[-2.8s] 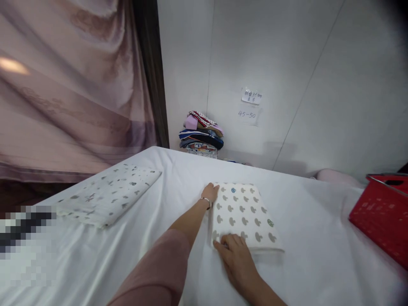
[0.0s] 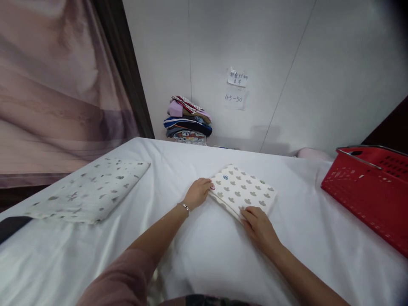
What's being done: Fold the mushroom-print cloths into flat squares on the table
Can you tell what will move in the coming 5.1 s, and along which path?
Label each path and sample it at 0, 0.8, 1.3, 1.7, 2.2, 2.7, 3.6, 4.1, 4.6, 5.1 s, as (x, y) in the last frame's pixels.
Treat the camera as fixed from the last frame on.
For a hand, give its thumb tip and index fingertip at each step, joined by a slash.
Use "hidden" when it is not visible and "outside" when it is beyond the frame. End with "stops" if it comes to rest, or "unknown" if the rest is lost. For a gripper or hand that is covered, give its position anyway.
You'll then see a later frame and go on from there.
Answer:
left hand: (208, 189)/(216, 186) (203, 187)/(207, 187) (220, 187)/(223, 181) (221, 189)/(223, 182) (215, 181)/(213, 178) (218, 199)/(215, 190) (223, 212)/(225, 212) (226, 215)/(227, 214) (228, 212)/(228, 216) (223, 201)/(222, 190)
right hand: (246, 220)/(239, 213) (245, 223)/(235, 216) (244, 223)/(234, 218) (248, 220)/(239, 220) (266, 196)/(271, 186) (266, 193)/(263, 185) (250, 217)/(242, 213) (250, 219)/(241, 217) (250, 214)/(242, 212) (247, 203)/(241, 202)

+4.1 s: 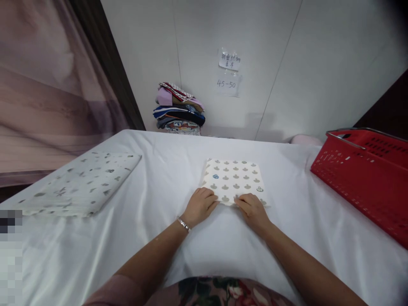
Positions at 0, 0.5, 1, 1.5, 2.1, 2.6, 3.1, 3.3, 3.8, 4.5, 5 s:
folded cream mushroom-print cloth: (235, 180) (232, 180) (233, 180) (231, 182) (234, 186) (234, 186) (231, 188) (220, 182) (221, 184) (219, 191) (217, 192)
left hand: (219, 201)/(220, 200) (221, 198)/(221, 201) (216, 188)/(214, 178) (223, 176)/(218, 168) (222, 173)/(216, 164) (218, 171)/(211, 162) (207, 173)/(200, 164) (198, 161)/(193, 153) (190, 170)/(188, 178) (195, 173)/(192, 179) (200, 172)/(195, 167)
right hand: (241, 203)/(233, 202) (241, 198)/(234, 197) (238, 189)/(233, 188) (239, 178)/(241, 170) (235, 167)/(238, 160) (233, 166)/(235, 162) (233, 169)/(238, 168) (232, 172)/(236, 176) (234, 175)/(237, 180) (224, 176)/(226, 164) unknown

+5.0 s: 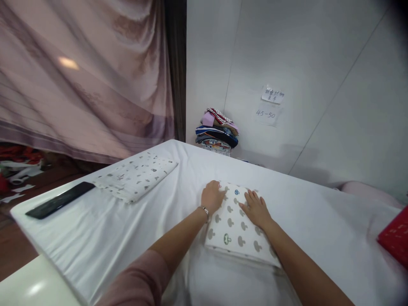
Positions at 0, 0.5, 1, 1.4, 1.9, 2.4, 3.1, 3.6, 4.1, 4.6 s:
left hand: (225, 193)/(221, 186) (230, 198)/(223, 187) (229, 197)/(223, 187) (229, 197)/(224, 187) (226, 237)/(230, 225) (225, 252)/(230, 242) (227, 249)/(232, 246) (227, 255)/(232, 252) (225, 253)/(228, 253) (224, 243)/(227, 246)

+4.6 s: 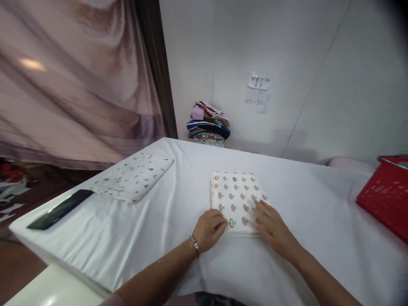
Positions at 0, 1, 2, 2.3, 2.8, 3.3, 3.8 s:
folded cream mushroom-print cloth: (237, 201) (238, 202) (238, 201) (237, 201) (238, 202) (241, 202) (259, 202)
left hand: (226, 222)/(229, 225) (220, 185)/(214, 188) (217, 182)/(214, 187) (225, 178)/(220, 170) (224, 180)/(219, 173) (223, 181)/(220, 174) (234, 201)/(233, 194)
right hand: (256, 227)/(251, 211) (247, 206)/(247, 196) (240, 191)/(242, 181) (236, 186)/(239, 178) (236, 184)/(239, 176) unknown

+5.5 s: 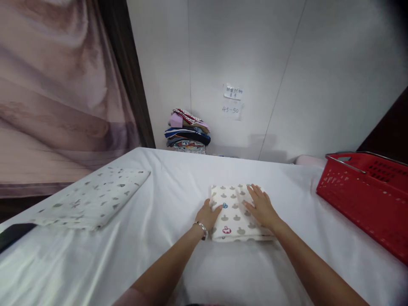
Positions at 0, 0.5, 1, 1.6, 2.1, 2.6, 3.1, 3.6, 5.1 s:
folded cream mushroom-print cloth: (240, 212) (242, 212) (242, 212) (241, 212) (240, 211) (242, 210) (241, 210) (226, 209) (231, 216)
left hand: (220, 207)/(210, 200) (217, 198)/(209, 195) (211, 193)/(214, 183) (212, 188)/(216, 185) (212, 187)/(215, 184) (211, 185)/(212, 183) (217, 203)/(208, 195) (208, 195)/(204, 183) (208, 202)/(207, 205)
right hand: (247, 202)/(248, 188) (235, 199)/(238, 188) (233, 198)/(235, 189) (231, 200)/(228, 192) (218, 206)/(216, 193) (213, 213)/(211, 199) (260, 199)/(263, 190) unknown

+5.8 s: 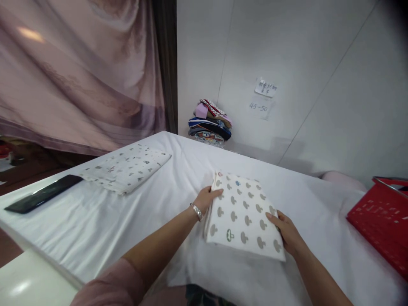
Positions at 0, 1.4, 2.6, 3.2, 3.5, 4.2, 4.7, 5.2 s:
folded cream mushroom-print cloth: (243, 213) (238, 213) (229, 209) stops
left hand: (223, 191)/(222, 190) (220, 202)/(212, 191) (211, 231)/(212, 227) (204, 226)/(208, 225) (205, 233)/(208, 225) (205, 224)/(208, 223) (205, 232)/(210, 223) (206, 225)/(208, 223)
right hand: (267, 213)/(264, 212) (227, 236)/(224, 215) (231, 245)/(226, 235) (232, 245)/(226, 240) (231, 246)/(226, 238) (234, 241)/(228, 233) (234, 243)/(226, 235) (234, 242)/(227, 230)

